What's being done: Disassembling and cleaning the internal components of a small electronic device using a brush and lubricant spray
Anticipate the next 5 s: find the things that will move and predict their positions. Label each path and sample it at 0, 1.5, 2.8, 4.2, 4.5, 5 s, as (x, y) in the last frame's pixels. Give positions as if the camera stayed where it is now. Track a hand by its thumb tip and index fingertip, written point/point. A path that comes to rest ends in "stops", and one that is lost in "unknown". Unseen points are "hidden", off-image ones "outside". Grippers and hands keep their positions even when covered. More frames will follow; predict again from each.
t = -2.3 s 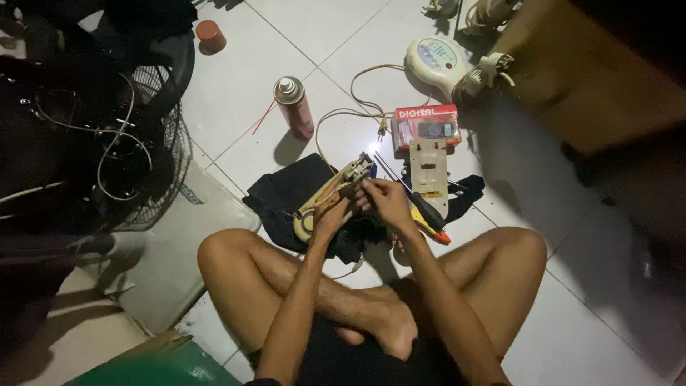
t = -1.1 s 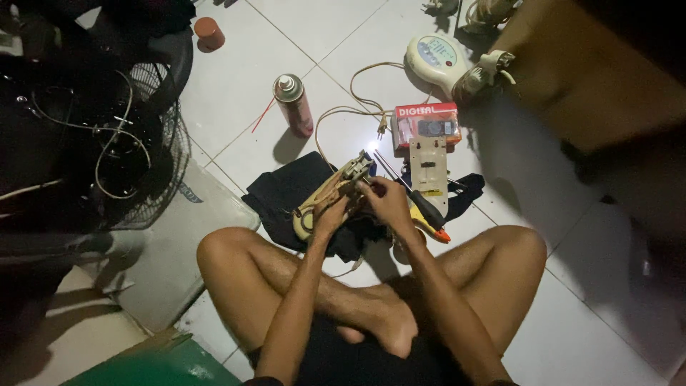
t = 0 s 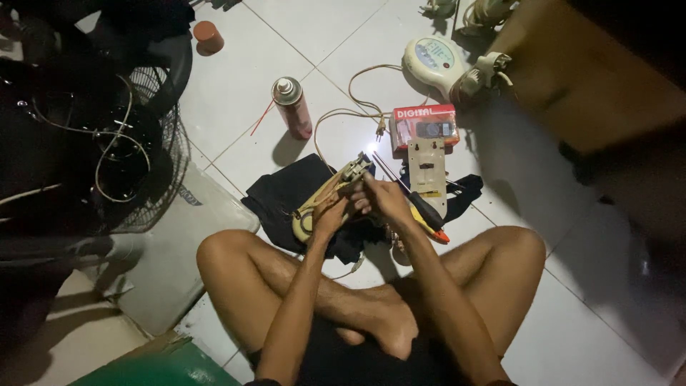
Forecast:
small metal shaft with gear: (363, 180) (392, 228) (394, 247) (413, 271) (413, 273) (405, 267)
left hand: (347, 216)/(344, 205) (360, 230)/(370, 203) (387, 243)/(395, 245) (398, 271)/(402, 261) (403, 276)/(404, 262) (397, 273)/(395, 259)
right hand: (364, 175)/(360, 188) (390, 236)/(392, 229) (394, 254)/(397, 246) (423, 280)/(431, 269) (436, 270)/(423, 289) (413, 280)/(422, 270)

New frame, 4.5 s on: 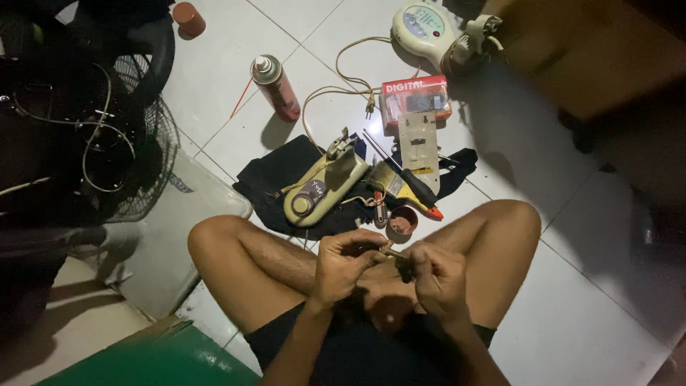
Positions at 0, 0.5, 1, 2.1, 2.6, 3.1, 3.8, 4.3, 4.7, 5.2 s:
red spray can with straw: (275, 88) (275, 88) (275, 88) (275, 88) (295, 90) (458, 98) (441, 293) (426, 298) (424, 298) (420, 294)
small metal shaft with gear: (393, 253) (386, 247) (379, 240) (350, 241) (337, 218) (332, 222) (364, 214) stops
left hand: (384, 256)/(385, 243) (377, 254)/(375, 240) (352, 232)/(353, 215) (344, 235)/(348, 228) (327, 228)/(329, 220) (329, 226)/(324, 214) (357, 221)/(355, 210) (354, 222)/(349, 213) stops
right hand: (414, 249)/(403, 269) (394, 261)/(402, 250) (386, 254)/(395, 241) (318, 115)/(319, 67) (312, 107)/(298, 63) (474, 84)/(511, 56) (446, 302)/(484, 265) (422, 308)/(452, 276) (420, 310)/(445, 276) (416, 306)/(441, 270)

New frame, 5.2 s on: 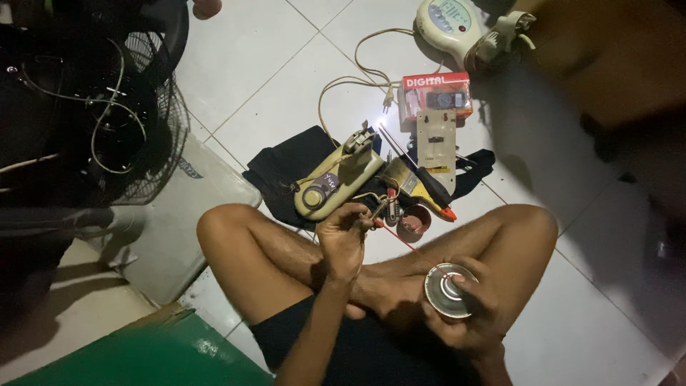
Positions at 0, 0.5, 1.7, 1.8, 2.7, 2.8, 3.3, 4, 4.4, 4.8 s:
red spray can with straw: (439, 300) (440, 299) (444, 294) (446, 291) (446, 293) (449, 293) (475, 247) (386, 89) (371, 81) (370, 82)
small metal shaft with gear: (376, 211) (377, 210) (377, 210) (377, 210) (375, 209) (377, 209) (357, 196) (358, 198) (357, 197) (365, 199)
left hand: (367, 218)/(362, 211) (367, 218)/(362, 209) (368, 218)/(364, 209) (371, 218)/(365, 208) (362, 210)/(365, 202) (364, 211)/(366, 204) (347, 193)/(349, 183) (353, 200)/(352, 192) (350, 199)/(351, 193) (356, 203)/(357, 196)
right hand: (426, 308)/(456, 274) (424, 306)/(456, 276) (430, 298)/(460, 268) (431, 293)/(465, 264) (430, 295)/(463, 266) (433, 293)/(465, 261) (458, 241)/(515, 210) (367, 89)/(396, 44) (351, 80)/(371, 45) (352, 93)/(371, 44)

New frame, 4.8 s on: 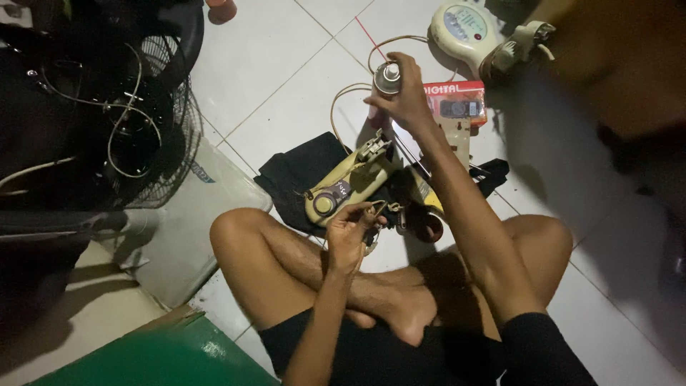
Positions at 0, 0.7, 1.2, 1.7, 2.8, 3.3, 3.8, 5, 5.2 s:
small metal shaft with gear: (378, 211) (388, 213) (403, 235) stops
left hand: (369, 215)/(370, 208) (385, 214)/(382, 205) (396, 235)/(382, 223) (397, 239)/(390, 226) (391, 229)/(391, 220) (392, 223)/(395, 214) (394, 220)/(400, 212) (396, 235)/(387, 208) (396, 235)/(386, 209)
right hand: (365, 103)/(386, 54) (386, 223)/(388, 216) (413, 251)/(423, 245) (410, 252)/(416, 248) (408, 246)/(412, 243) (410, 243)/(415, 240) (408, 237)/(413, 237) (412, 239)/(409, 240) (413, 240)/(407, 238)

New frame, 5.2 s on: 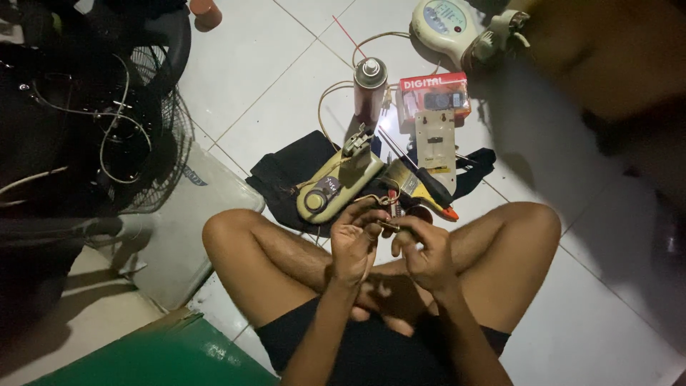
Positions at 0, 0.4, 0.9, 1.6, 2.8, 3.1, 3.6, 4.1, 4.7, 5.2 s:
left hand: (380, 226)/(370, 201) (382, 223)/(371, 204) (384, 221)/(370, 205) (387, 230)/(373, 212) (388, 229)/(371, 209) (390, 227)/(375, 210) (390, 231)/(375, 215) (382, 223)/(368, 211) (386, 230)/(371, 216) (385, 230)/(373, 216)
right hand: (396, 230)/(390, 228) (388, 234)/(390, 224) (394, 224)/(394, 245) (404, 231)/(390, 256) (387, 238)/(387, 238) (386, 240)/(388, 233) (406, 217)/(389, 240) (383, 232)/(387, 225) (377, 241)/(382, 234) (376, 246)/(382, 225)

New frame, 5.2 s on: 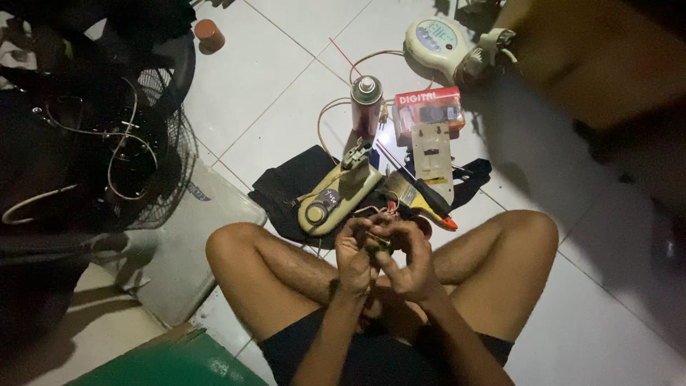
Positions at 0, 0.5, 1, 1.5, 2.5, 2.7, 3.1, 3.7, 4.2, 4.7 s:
red spray can with straw: (366, 106) (366, 106) (366, 106) (366, 106) (366, 106) (366, 106) (366, 106) (366, 106) (367, 108) (454, 146)
small metal shaft with gear: (379, 240) (379, 239) (379, 238) (377, 241) (379, 239) (383, 240) (376, 237) (366, 229) (346, 216) (341, 219)
left hand: (383, 235)/(370, 221) (371, 238)/(367, 220) (380, 239)/(368, 219) (383, 236)/(371, 215) (385, 242)/(377, 220) (384, 243)/(375, 224) (377, 242)/(374, 221) (369, 235)/(362, 215) (349, 222)/(345, 210) (344, 222)/(342, 211)
right hand: (373, 250)/(380, 230) (398, 227)/(390, 255) (389, 229)/(390, 246) (377, 246)/(378, 235) (389, 238)/(384, 248) (388, 241)/(382, 236) (386, 239)/(381, 237) (407, 206)/(392, 229) (359, 121)/(379, 89) (488, 130)/(479, 104)

